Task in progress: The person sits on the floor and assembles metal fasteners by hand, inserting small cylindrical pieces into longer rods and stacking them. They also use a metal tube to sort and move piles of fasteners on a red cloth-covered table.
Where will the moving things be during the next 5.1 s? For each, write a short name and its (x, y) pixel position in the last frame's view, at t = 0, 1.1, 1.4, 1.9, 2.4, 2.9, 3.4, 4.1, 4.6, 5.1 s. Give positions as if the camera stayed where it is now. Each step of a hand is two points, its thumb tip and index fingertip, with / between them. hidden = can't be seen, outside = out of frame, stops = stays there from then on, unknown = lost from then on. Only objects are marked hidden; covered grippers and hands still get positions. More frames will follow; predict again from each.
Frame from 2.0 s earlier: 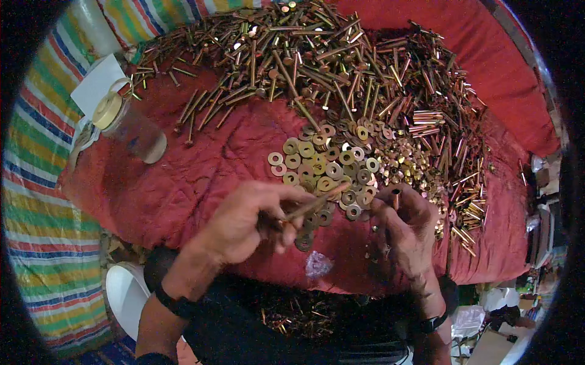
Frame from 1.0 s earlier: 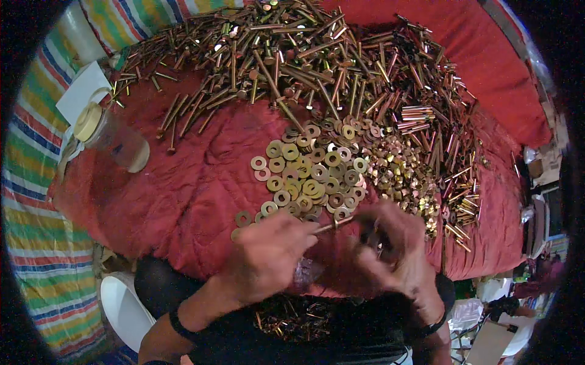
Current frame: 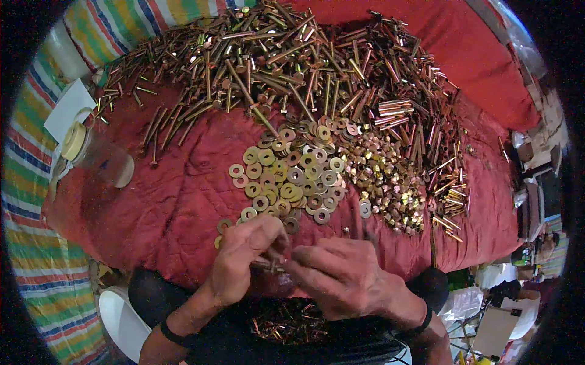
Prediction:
long brass bolt: (265, 266) hidden hidden (287, 247) (286, 262) (296, 255) (300, 259) (303, 263) hidden hidden
metal sleeve tube: (284, 268) hidden hidden (309, 244) (306, 262) (309, 254) (313, 259) (314, 263) hidden hidden
small brass nut: hidden hidden hidden (339, 241) (321, 260) (326, 252) (330, 256) (324, 262) hidden hidden
left hand: (268, 225)/(291, 246) (319, 171)/(318, 155) (323, 177)/(320, 161) (298, 250)/(302, 249) (295, 260)/(298, 270) (294, 261)/(302, 256) (297, 264)/(305, 260) (299, 263)/(303, 262) (239, 201)/(233, 189) (204, 163)/(204, 143)

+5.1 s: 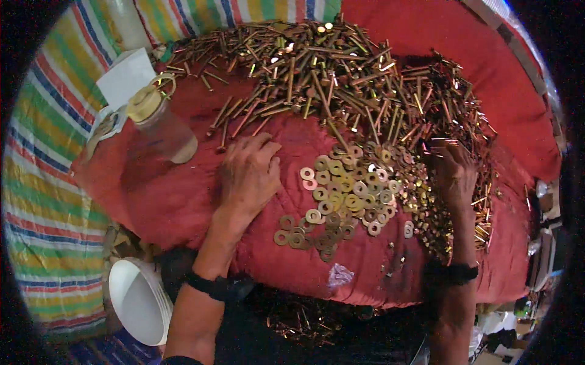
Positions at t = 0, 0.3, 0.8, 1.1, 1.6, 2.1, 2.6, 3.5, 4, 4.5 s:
long brass bolt: hidden hidden hidden hidden hidden (294, 174) (331, 232) (343, 243) (339, 242) (350, 247)
flat brass washer: hidden hidden hidden hidden hidden hidden (375, 232) (373, 237) (371, 241) (380, 247)
metal sleeve tube: hidden hidden hidden hidden hidden hidden (395, 233) (382, 235) (407, 227) (406, 230)
left hand: (271, 159)/(275, 141) (262, 136)/(265, 109) (276, 124)/(277, 105) (278, 118)/(279, 112) (280, 131)/(273, 132) (303, 195)/(300, 196) (338, 241)/(349, 232) (346, 250)/(351, 238) (344, 247)/(346, 238) (352, 251)/(353, 245)
right hand: (444, 162)/(442, 148) (453, 164)/(448, 154) (383, 230)/(390, 215) (379, 237)/(383, 224) (380, 242)/(380, 229) (377, 236)/(382, 229) (380, 238)/(383, 223) (373, 246)/(376, 236) (404, 231)/(399, 227) (429, 214)/(409, 203)

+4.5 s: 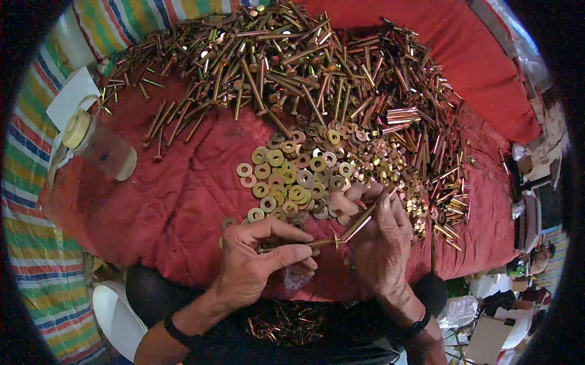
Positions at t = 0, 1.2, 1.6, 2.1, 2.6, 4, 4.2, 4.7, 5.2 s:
long brass bolt: (302, 245) (300, 273) (303, 261) (297, 247) (300, 258) (300, 257) (302, 259) (300, 260) (301, 298)
metal sleeve tube: (363, 220) (318, 277) (322, 259) (319, 246) (321, 258) (319, 257) (321, 259) (321, 259) (318, 309)
small brass nut: hidden hidden hidden (362, 188) (340, 256) (340, 254) (342, 256) (340, 256) (332, 316)
left hand: (304, 250)/(306, 242) (303, 269)/(316, 245) (307, 258)/(313, 254) (307, 258)/(305, 248) (304, 259)/(307, 259) (309, 266)/(307, 258) (310, 267)/(309, 260) (310, 267)/(311, 259) (309, 286)/(309, 283)
right hand: (388, 198)/(364, 188) (382, 233)/(383, 218) (372, 207)/(374, 182) (366, 205)/(371, 188) (341, 263)/(337, 247) (341, 264)/(343, 243) (344, 268)/(348, 244) (336, 270)/(345, 248) (376, 238)/(375, 233)

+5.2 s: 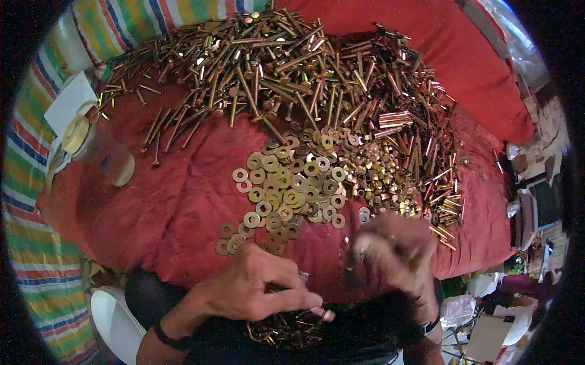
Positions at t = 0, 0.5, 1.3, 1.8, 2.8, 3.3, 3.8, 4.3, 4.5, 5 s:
long brass bolt: hidden hidden hidden (224, 186) (293, 238) (278, 257) (305, 259) (293, 249) (287, 246) (296, 249)
metal sleeve tube: hidden hidden hidden hidden hidden (317, 262) (329, 255) (315, 244) (309, 240) (315, 247)
small brass nut: hidden hidden hidden hidden hidden hidden hidden hidden (338, 191) (334, 241)
left hand: (305, 288)/(304, 284) (202, 160)/(195, 137) (197, 136)/(189, 124) (223, 188)/(227, 182) (293, 246)/(297, 236) (294, 258)/(298, 254) (314, 258)/(325, 252) (306, 253)/(313, 242) (301, 250)/(308, 240) (300, 252)/(301, 254)
right hand: (369, 240)/(368, 235) (405, 156)/(410, 140) (385, 211)/(384, 201) (344, 226)/(341, 214) (351, 249)/(339, 216) (337, 275)/(332, 252) (355, 221)/(361, 202) (346, 215)/(352, 188) (347, 220)/(347, 188) (337, 250)/(334, 233)

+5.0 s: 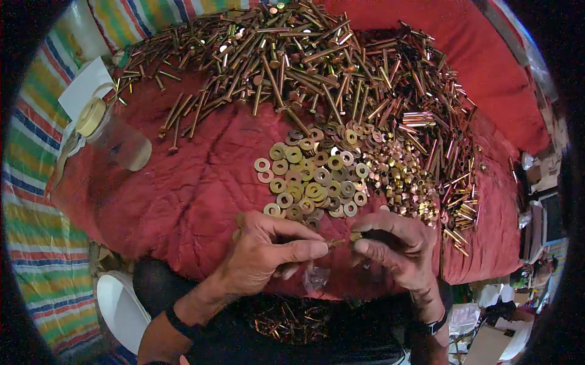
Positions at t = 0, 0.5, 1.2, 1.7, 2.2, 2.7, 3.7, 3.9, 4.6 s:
long brass bolt: (315, 244) (316, 252) (327, 251) (316, 255) (319, 257) (321, 258) hidden hidden hidden
metal sleeve tube: (335, 243) (335, 250) (340, 248) (335, 254) (339, 257) (341, 259) hidden hidden hidden
small brass nut: (355, 237) (350, 247) (358, 244) (354, 252) (355, 257) (357, 257) hidden hidden hidden
left hand: (320, 247)/(321, 248) (325, 253)/(324, 251) (325, 258)/(329, 244) (327, 261)/(327, 253) (328, 262)/(330, 256) (327, 262)/(330, 258) (262, 187)/(260, 176) (222, 148)/(212, 124) (203, 130)/(191, 116)
right hand: (357, 247)/(355, 229) (353, 258)/(355, 239) (386, 221)/(376, 251) (354, 253)/(356, 238) (353, 264)/(356, 237) (359, 264)/(359, 237) (433, 158)/(435, 142) (428, 155)/(430, 134) (408, 187)/(412, 174)

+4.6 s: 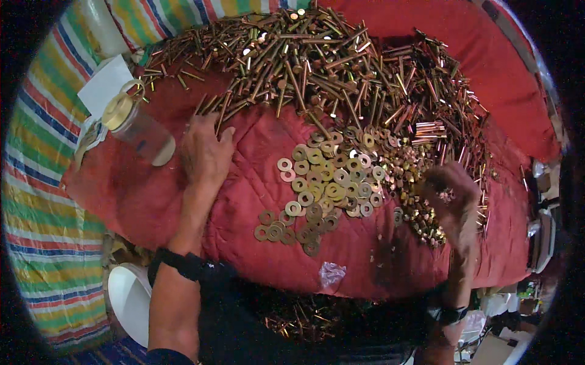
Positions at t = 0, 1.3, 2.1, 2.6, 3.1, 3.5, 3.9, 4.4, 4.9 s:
long brass bolt: hidden (322, 200) (333, 219) (330, 234) (349, 257) (363, 224) (357, 252) (351, 241) (336, 226)
flat brass washer: hidden (365, 216) (360, 224) (357, 236) (319, 255) hidden hidden hidden hidden
metal sleeve tube: hidden (388, 223) (377, 228) (369, 239) (359, 258) (372, 218) (366, 252) (361, 238) (353, 222)
left hand: (226, 129)/(215, 115) (332, 212)/(337, 201) (337, 228)/(342, 220) (338, 232)/(336, 232) (347, 229)/(361, 243) (366, 238)/(366, 222) (352, 255)/(358, 241) (348, 251)/(356, 235) (343, 233)/(339, 225)
right hand: (421, 190)/(425, 178) (377, 224)/(374, 220) (386, 236)/(376, 216) (374, 264)/(366, 225) (388, 231)/(389, 214) (403, 206)/(405, 199) (398, 208)/(401, 198) (390, 206)/(394, 191) (399, 203)/(406, 191)

